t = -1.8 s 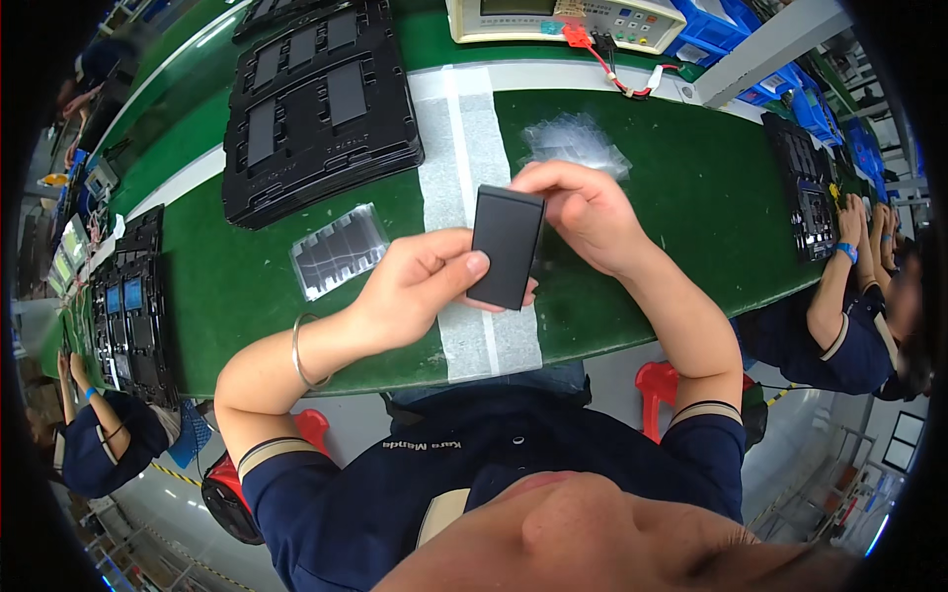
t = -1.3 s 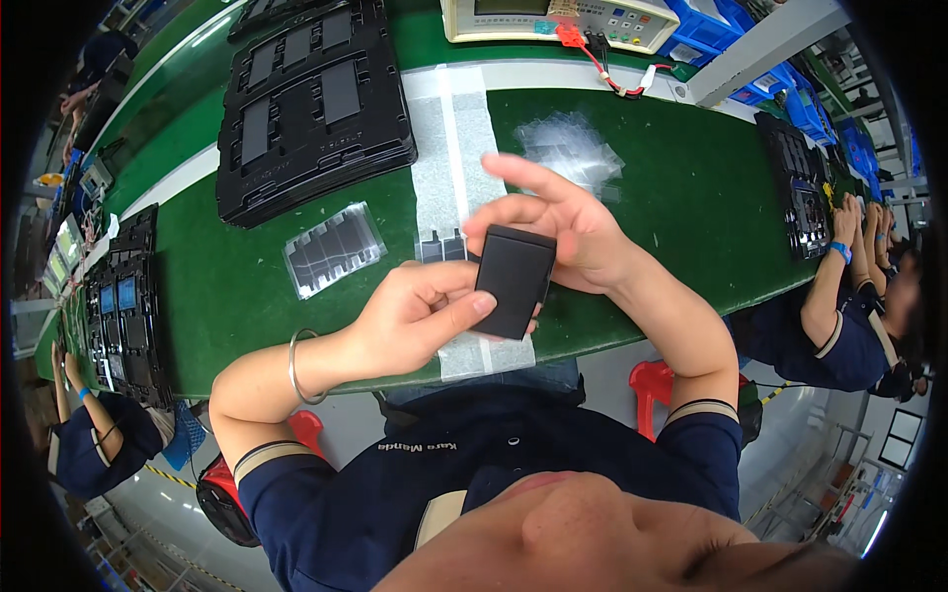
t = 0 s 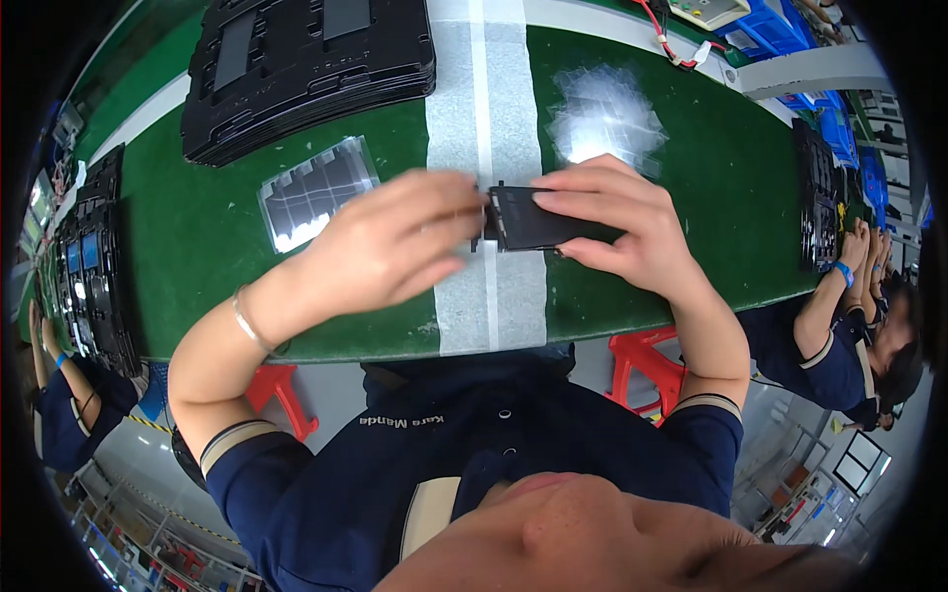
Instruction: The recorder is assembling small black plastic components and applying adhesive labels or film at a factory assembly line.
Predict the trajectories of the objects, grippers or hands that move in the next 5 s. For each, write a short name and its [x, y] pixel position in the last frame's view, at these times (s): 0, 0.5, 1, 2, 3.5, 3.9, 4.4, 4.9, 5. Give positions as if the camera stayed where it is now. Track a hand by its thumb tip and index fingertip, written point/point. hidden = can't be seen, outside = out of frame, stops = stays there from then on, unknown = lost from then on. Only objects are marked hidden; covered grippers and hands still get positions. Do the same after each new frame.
flat black rectangular battery: [551, 218] [558, 233] [553, 246] [548, 246] [481, 331] [471, 350] [513, 325] [529, 338] [531, 335]
black tabbed adhesive label: [487, 219] [487, 224] [488, 233] [485, 231] [482, 301] [472, 323] [519, 325] [532, 348] [534, 347]
black tabbed adhesive label: hidden [458, 215] [459, 224] [453, 217] [481, 259] [522, 219] [524, 238] stops
black tabbed adhesive label: hidden hidden [437, 215] [435, 213] [479, 214] [516, 195] [515, 205] stops
clear backing film piece: hidden hidden hidden hidden [482, 282] [529, 241] [530, 258] stops
left hand: [456, 263]/[477, 214] [431, 309]/[462, 251] [435, 304]/[457, 263] [439, 294]/[457, 262] [472, 325]/[480, 308] [468, 337]/[468, 318] [487, 326]/[481, 316] [508, 321]/[497, 324] [527, 339]/[503, 311]
right hand: [562, 255]/[541, 207] [581, 263]/[564, 222] [577, 273]/[559, 230] [574, 275]/[556, 231] [506, 316]/[514, 297] [552, 217]/[561, 214] [512, 326]/[515, 304] [506, 338]/[528, 323] [506, 330]/[529, 319]

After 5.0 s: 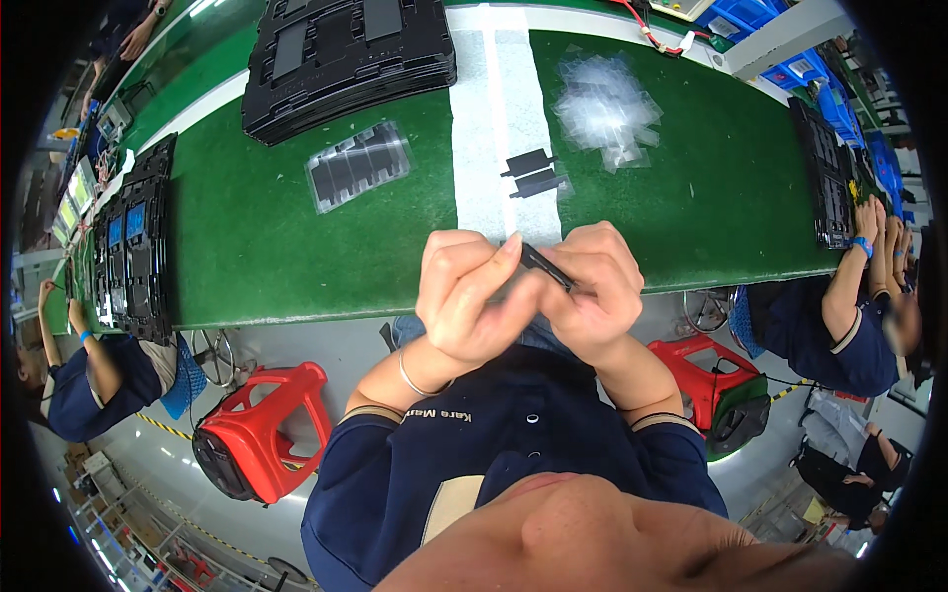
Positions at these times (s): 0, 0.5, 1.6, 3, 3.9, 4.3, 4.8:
flat black rectangular battery: [547, 268] [530, 250] [528, 257] [513, 261] [510, 264] [320, 53] [334, 29]
black tabbed adhesive label: [547, 263] [530, 246] [539, 229] [531, 227] hidden hidden hidden
black tabbed adhesive label: [535, 182] [535, 182] [535, 182] [535, 182] [535, 182] [529, 182] [539, 280]
black tabbed adhesive label: [527, 163] [527, 163] [527, 163] [527, 163] [527, 163] [527, 164] [525, 273]
clear backing film piece: [542, 198] hidden hidden hidden hidden hidden [559, 282]
left hand: [543, 274]/[517, 235] [523, 266]/[527, 236] [530, 268]/[536, 266] [519, 266]/[531, 261] [515, 274]/[517, 267] [310, 69]/[307, 58] [328, 45]/[328, 19]
right hand: [524, 269]/[543, 252] [532, 265]/[546, 244] [550, 254]/[552, 222] [537, 224]/[536, 237] [539, 243]/[546, 246] [533, 262]/[529, 210] [561, 315]/[551, 304]

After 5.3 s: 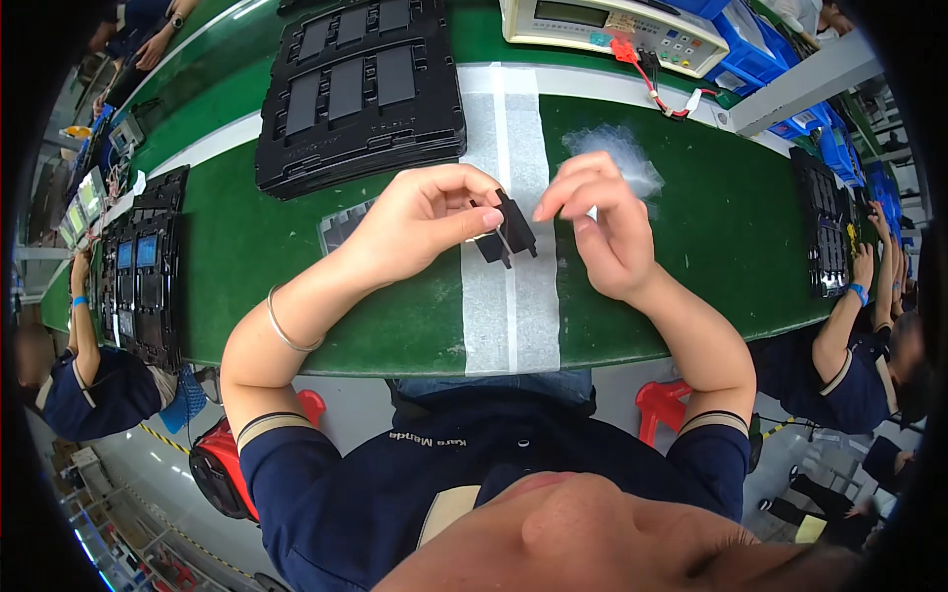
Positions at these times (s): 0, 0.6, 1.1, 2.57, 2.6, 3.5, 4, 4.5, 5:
flat black rectangular battery: [302, 104] [302, 104] [300, 97] [521, 268] [521, 269] [512, 264] [510, 261] [510, 240] [513, 247]
black tabbed adhesive label: [515, 229] [506, 257] [505, 256] hidden hidden hidden hidden hidden hidden
clear backing film piece: [541, 221] [583, 175] [583, 170] hidden hidden hidden hidden hidden hidden
left hand: [496, 222]/[501, 213] [489, 248]/[497, 219] [312, 110]/[278, 97] [516, 282]/[541, 282] [515, 282]/[540, 283] [512, 273]/[523, 276] [512, 268]/[517, 275] [511, 260]/[529, 247] [513, 260]/[528, 263]
right hand: [554, 231]/[556, 217] [590, 182]/[587, 158] [587, 175]/[588, 149] [583, 221]/[491, 203] [586, 222]/[493, 202] [541, 220]/[555, 225] [528, 223]/[546, 222] [528, 242]/[515, 177] [524, 249]/[504, 195]

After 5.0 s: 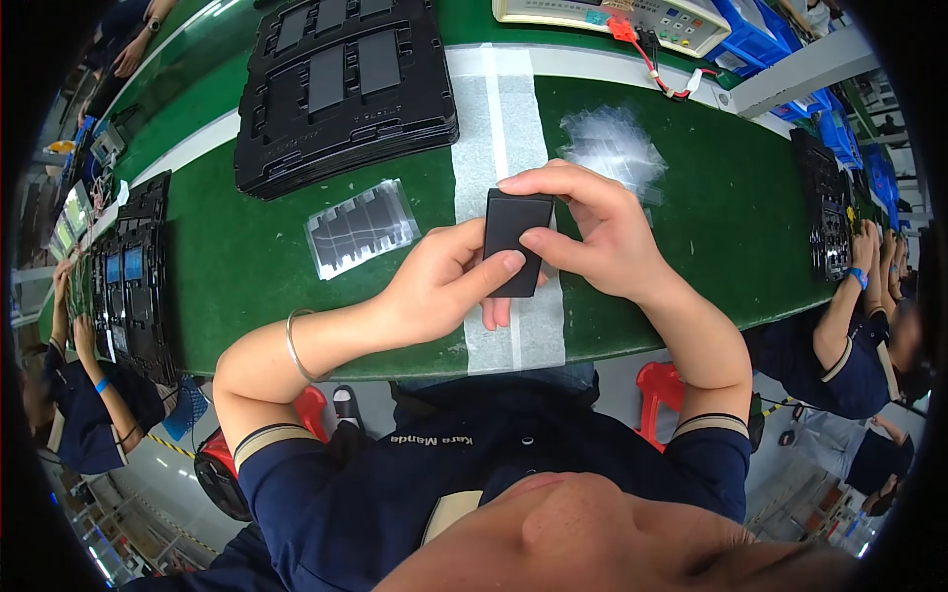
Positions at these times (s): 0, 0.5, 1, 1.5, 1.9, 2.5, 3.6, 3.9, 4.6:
flat black rectangular battery: [517, 243] [504, 262] [574, 262] [584, 259] [600, 250] [572, 256] [567, 270] stops
left hand: [516, 255]/[532, 258] [507, 274]/[515, 241] [468, 334]/[486, 284] [475, 302]/[488, 282] [498, 316]/[503, 280] [466, 314]/[487, 280] [466, 310]/[483, 292] stops
right hand: [528, 244]/[505, 186] [532, 301]/[493, 237] [596, 291]/[576, 252] [602, 289]/[587, 252] [625, 262]/[599, 244] [599, 281]/[576, 246] [591, 297]/[570, 259] unknown

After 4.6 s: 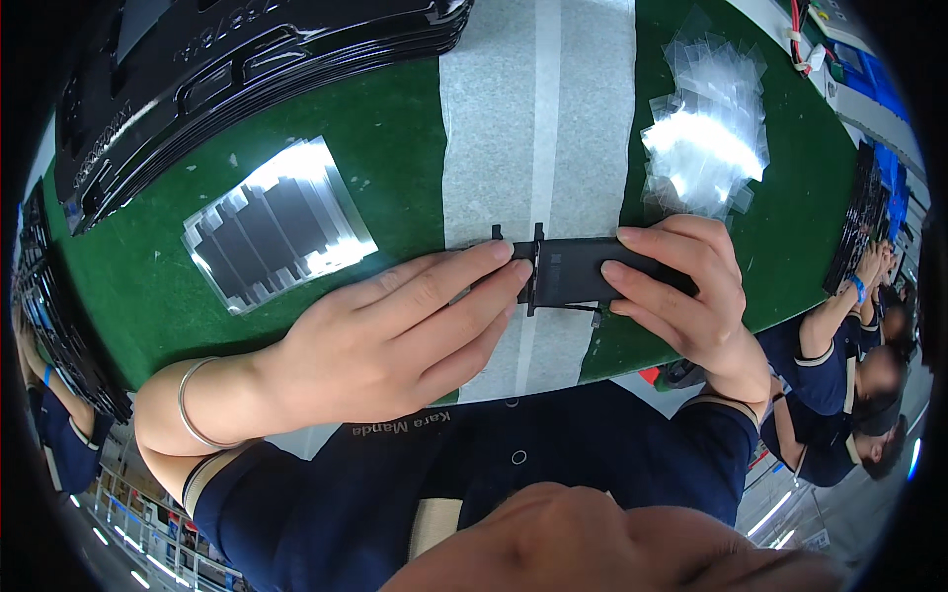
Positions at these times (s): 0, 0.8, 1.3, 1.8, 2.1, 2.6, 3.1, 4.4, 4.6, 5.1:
flat black rectangular battery: [600, 272] [582, 422] [474, 419] [515, 459] [574, 458] [589, 467] [597, 483] [580, 476] [588, 485] [582, 471]
black tabbed adhesive label: [524, 269] [498, 333] [455, 404] [488, 394] [556, 387] [593, 399] [590, 421] [564, 406] [574, 420] [577, 403]
black tabbed adhesive label: [495, 237] [513, 384] [469, 428] [631, 335] [619, 336] stops
left hand: [453, 324]/[481, 305] [461, 408]/[449, 325] [447, 373]/[449, 347] [498, 402]/[467, 403] [539, 409]/[521, 405] [550, 418]/[563, 418] [567, 417]/[560, 440] [556, 409]/[572, 397] [562, 410]/[578, 414] [561, 417]/[564, 410]
right hand: [624, 309]/[612, 266] [559, 374]/[574, 348] [502, 448]/[526, 415] [567, 358]/[582, 330] [545, 407]/[565, 375] [567, 398]/[584, 384] [563, 404]/[592, 411] [584, 411]/[611, 412] [584, 413]/[618, 430] [584, 409]/[599, 397]

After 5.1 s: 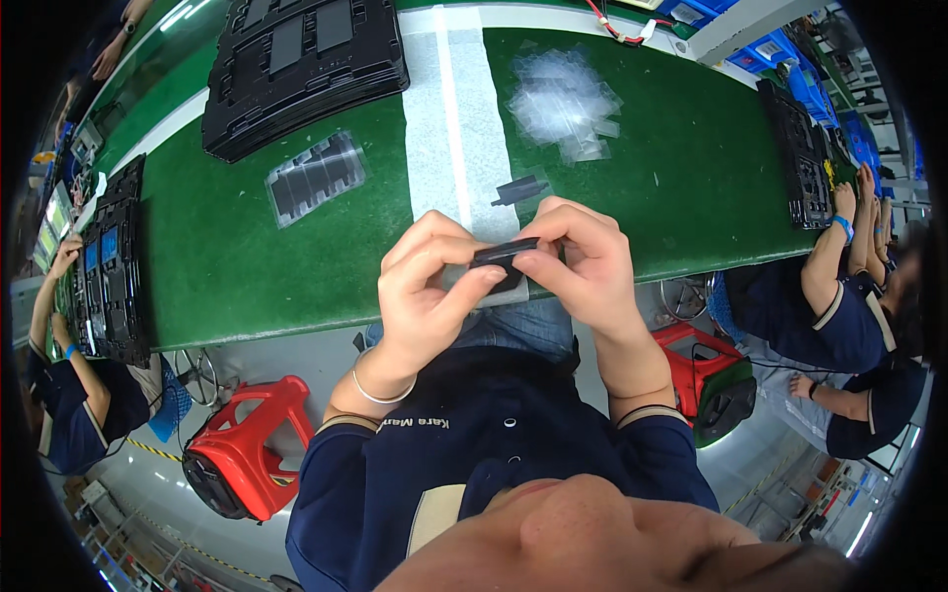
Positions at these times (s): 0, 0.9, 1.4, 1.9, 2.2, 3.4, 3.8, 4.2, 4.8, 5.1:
flat black rectangular battery: [504, 260] [496, 269] [494, 271] [482, 257] [489, 263] [229, 56] [249, 43] stops
black tabbed adhesive label: [505, 249] [513, 238] [513, 243] [486, 223] [498, 228] hidden hidden hidden hidden hidden
black tabbed adhesive label: [517, 189] [517, 189] [517, 189] [517, 189] [517, 189] [508, 215] [492, 174] [473, 129] [463, 183] [460, 168]
clear backing film piece: [530, 203] hidden hidden hidden hidden hidden hidden [490, 127] [542, 98] [539, 85]
left hand: [498, 270]/[494, 250] [494, 273]/[505, 284] [494, 275]/[508, 266] [473, 261]/[496, 252] [480, 267]/[501, 263] [227, 74]/[228, 56] [304, 83]/[314, 61] [453, 126]/[462, 117] [447, 186]/[446, 176] [441, 148]/[442, 116]
right hand: [518, 263]/[524, 245] [502, 281]/[494, 215] [526, 239]/[520, 238] [518, 215]/[513, 224] [511, 233]/[510, 231] [508, 294]/[494, 241] [529, 295]/[518, 285] [520, 131]/[501, 117] [554, 110]/[548, 85] [555, 100]/[549, 63]

